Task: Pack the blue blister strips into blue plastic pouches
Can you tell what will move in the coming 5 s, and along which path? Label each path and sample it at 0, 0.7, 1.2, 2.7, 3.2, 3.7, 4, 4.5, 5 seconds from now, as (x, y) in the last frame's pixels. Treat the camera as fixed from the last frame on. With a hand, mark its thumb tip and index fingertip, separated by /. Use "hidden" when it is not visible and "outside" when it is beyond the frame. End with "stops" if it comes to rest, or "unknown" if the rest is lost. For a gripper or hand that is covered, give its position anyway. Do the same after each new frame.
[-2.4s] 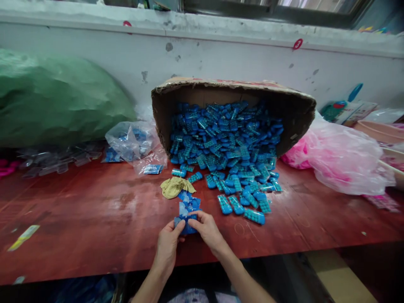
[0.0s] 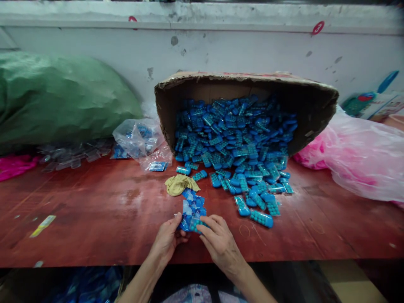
blue blister strip: (198, 226) (200, 229) (196, 220) (201, 232) (199, 227) (196, 234) (198, 228) hidden hidden
blue printed plastic pouch: (186, 222) (185, 223) (186, 214) (195, 224) (193, 220) (191, 226) (191, 223) (194, 222) (194, 222)
left hand: (183, 213)/(184, 225) (183, 213)/(184, 220) (187, 212)/(188, 211) (196, 223)/(203, 221) (194, 220)/(201, 218) (193, 224)/(199, 221) (194, 219)/(200, 216) (198, 222)/(203, 222) (199, 224)/(202, 224)
right hand: (206, 233)/(195, 227) (201, 235)/(196, 225) (198, 227)/(191, 218) (197, 244)/(195, 214) (199, 237)/(197, 211) (197, 247)/(195, 211) (199, 236)/(195, 213) (200, 234)/(199, 211) (203, 227)/(199, 212)

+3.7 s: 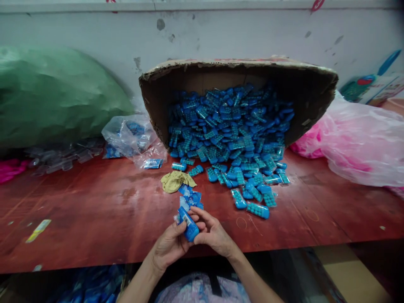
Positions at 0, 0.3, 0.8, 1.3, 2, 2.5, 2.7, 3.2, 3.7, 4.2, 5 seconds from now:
blue blister strip: (239, 199) (239, 199) (239, 199) (239, 199) (239, 199) (239, 199) (239, 199) (239, 199) (239, 199) (239, 199) (225, 199)
blue printed plastic pouch: (187, 223) (187, 220) (190, 219) (190, 218) (186, 218) (189, 216) (189, 219) (192, 221) (188, 221) (131, 216) (116, 216)
left hand: (188, 221)/(195, 218) (190, 216)/(196, 213) (193, 219)/(199, 218) (195, 221)/(198, 220) (189, 212)/(189, 209) (190, 211)/(193, 208) (190, 215)/(194, 211) (192, 219)/(195, 214) (190, 218)/(193, 214) (129, 212)/(119, 209) (172, 186)/(169, 177)
right hand: (193, 244)/(190, 208) (195, 232)/(191, 210) (196, 230)/(194, 208) (199, 224)/(194, 208) (193, 229)/(192, 212) (194, 229)/(193, 211) (191, 235)/(194, 211) (193, 236)/(193, 213) (195, 231)/(192, 210) (200, 219)/(196, 204) (228, 205)/(224, 194)

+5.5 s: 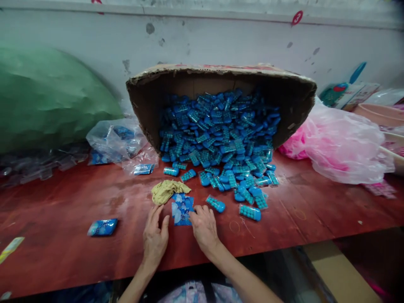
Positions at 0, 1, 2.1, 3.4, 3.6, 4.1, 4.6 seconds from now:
blue blister strip: (215, 204) (215, 204) (215, 204) (195, 219) (194, 220) (190, 222) (185, 223)
crumpled yellow cloth: (168, 191) (175, 185) (168, 188) stops
left hand: (166, 218)/(164, 206) (164, 188)/(164, 181) (179, 218)/(179, 219) (175, 218)/(179, 224) (175, 218)/(178, 224) (173, 215)/(174, 221) (176, 217)/(178, 217)
right hand: (192, 217)/(190, 218) (184, 211)/(184, 204) (183, 216)/(186, 223) (199, 225)/(194, 211) (199, 227)/(190, 216) (198, 228)/(188, 218) (188, 234)/(181, 221)

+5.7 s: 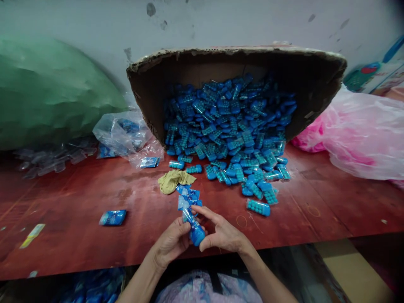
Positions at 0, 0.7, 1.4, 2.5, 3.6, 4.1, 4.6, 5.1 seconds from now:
blue blister strip: (258, 207) (258, 207) (258, 207) (258, 207) (232, 198) (211, 201) stops
blue printed plastic pouch: (193, 226) (178, 218) (120, 192) stops
blue printed plastic pouch: hidden hidden hidden hidden hidden (182, 206) (177, 208) (181, 216)
left hand: (191, 224)/(197, 215) (176, 216)/(181, 213) (173, 185)/(170, 178) (167, 186)/(163, 176) (169, 188)/(169, 177) (166, 210)/(162, 202) (177, 209)/(178, 207) (181, 211)/(182, 211)
right hand: (197, 253)/(191, 208) (198, 229)/(193, 207) (178, 189)/(182, 184) (185, 190)/(182, 184) (232, 205)/(229, 193) (185, 199)/(183, 201) (182, 209)/(181, 202) (186, 209)/(187, 215)

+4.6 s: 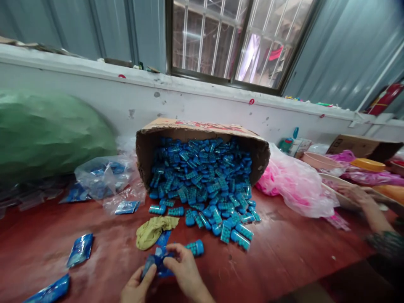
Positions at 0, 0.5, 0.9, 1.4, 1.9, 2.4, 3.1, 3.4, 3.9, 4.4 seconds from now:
blue blister strip: (194, 248) (194, 248) (194, 248) (190, 251) (174, 278) (175, 281) (170, 285) (171, 282) (174, 284) (173, 285)
blue printed plastic pouch: (156, 265) (160, 276) (156, 283) (155, 284) (157, 280) (156, 283) (154, 284) (154, 281) (154, 280) (156, 279)
left hand: (156, 267)/(155, 266) (161, 267)/(162, 269) (161, 269)/(159, 276) (152, 277)/(151, 286) (152, 275)/(154, 285) (150, 277)/(151, 288) (149, 277)/(153, 286) (149, 273)/(152, 283) (150, 270)/(153, 278) (156, 269)/(156, 275)
right hand: (163, 264)/(162, 256) (167, 265)/(167, 274) (164, 268)/(165, 282) (192, 257)/(188, 247) (173, 289)/(167, 264) (170, 292)/(167, 269) (168, 295)/(165, 271) (170, 293)/(165, 270) (169, 294)/(166, 269) (167, 295)/(170, 270)

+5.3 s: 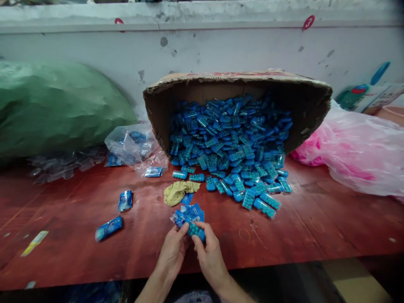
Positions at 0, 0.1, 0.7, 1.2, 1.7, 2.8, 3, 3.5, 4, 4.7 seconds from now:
blue blister strip: hidden hidden (197, 245) (199, 251) (193, 236) (194, 242) (195, 244) (197, 243) hidden hidden
blue printed plastic pouch: (180, 221) (180, 219) (186, 223) (184, 228) (179, 220) (183, 228) (189, 232) (191, 234) (190, 230) (186, 230)
left hand: (191, 223)/(190, 221) (192, 224)/(192, 222) (196, 234)/(192, 224) (195, 234)/(195, 231) (190, 225)/(192, 225) (187, 231)/(194, 221) (191, 238)/(201, 225) (194, 235)/(201, 232) (193, 226)/(203, 227) (191, 230)/(203, 233)

